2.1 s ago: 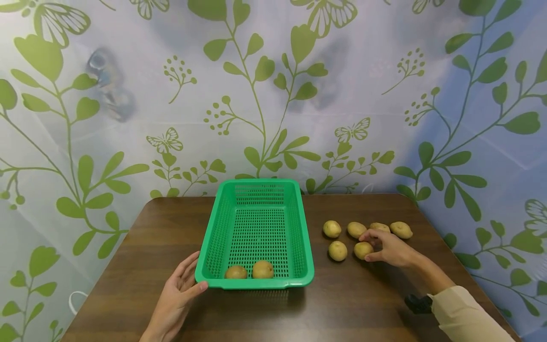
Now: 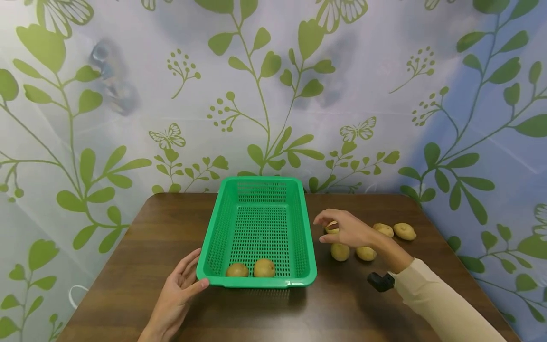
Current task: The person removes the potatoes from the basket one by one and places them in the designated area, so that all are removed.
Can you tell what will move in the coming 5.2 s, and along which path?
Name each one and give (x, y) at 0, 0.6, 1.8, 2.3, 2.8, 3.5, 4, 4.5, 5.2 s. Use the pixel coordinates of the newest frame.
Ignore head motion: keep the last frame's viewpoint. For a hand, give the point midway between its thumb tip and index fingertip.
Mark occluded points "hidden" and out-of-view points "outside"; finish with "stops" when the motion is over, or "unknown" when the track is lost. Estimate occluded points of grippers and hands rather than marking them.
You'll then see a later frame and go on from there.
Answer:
yellow potato: (264, 269) (264, 269) (264, 269) (264, 269) (264, 270) (266, 269) (265, 258) (269, 245) (295, 233)
right hand: (320, 233) (296, 229) (249, 247) (258, 262) (263, 272) (268, 271) (268, 260) (273, 248) (299, 235)

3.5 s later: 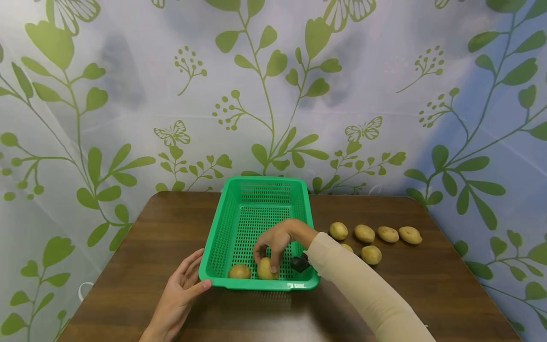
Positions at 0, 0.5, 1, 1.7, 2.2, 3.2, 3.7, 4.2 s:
yellow potato: (268, 269) (267, 257) (272, 245) (298, 232) (319, 230) (349, 239) (367, 241) (385, 248)
right hand: (269, 271) (270, 260) (276, 247) (302, 235) (323, 232) (354, 240) (372, 242) (391, 248)

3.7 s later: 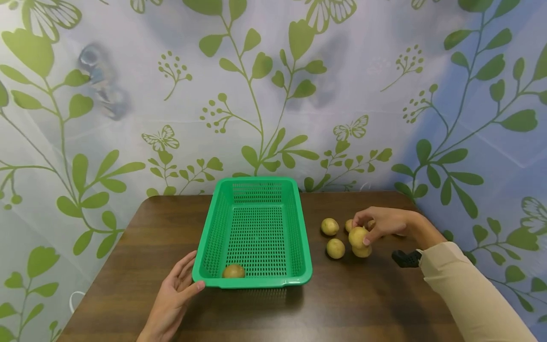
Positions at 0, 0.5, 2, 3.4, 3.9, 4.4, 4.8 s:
yellow potato: (359, 237) (377, 243) (383, 250) stops
right hand: (364, 238) (382, 243) (391, 246) (365, 234) (346, 230) (323, 225) (306, 225)

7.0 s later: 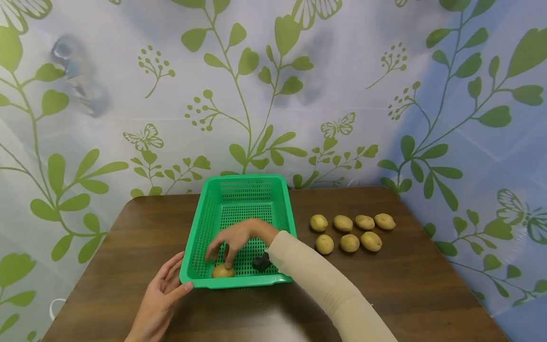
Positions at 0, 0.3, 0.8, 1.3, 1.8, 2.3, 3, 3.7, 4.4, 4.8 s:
yellow potato: (223, 273) (222, 272) (225, 267) (224, 259) (238, 243) (248, 236) (272, 225) (294, 217) (320, 217) (333, 221)
right hand: (218, 267) (221, 275) (229, 272) (227, 265) (241, 249) (251, 241) (275, 231) (297, 221) (322, 220) (335, 224)

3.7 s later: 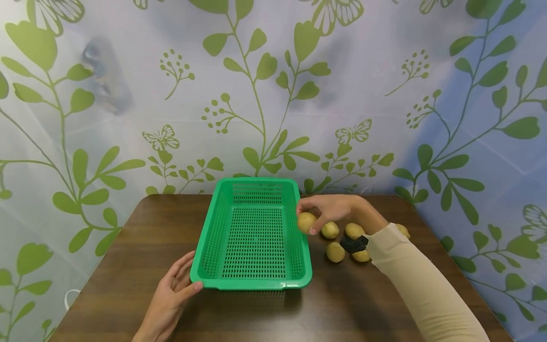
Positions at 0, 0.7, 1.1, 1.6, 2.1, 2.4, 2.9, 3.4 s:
yellow potato: (307, 222) (332, 224) (345, 229) (366, 233) (389, 236) (397, 239) (406, 250) (406, 252)
right hand: (309, 227) (334, 227) (348, 231) (368, 235) (391, 238) (399, 240) (407, 251) (410, 252)

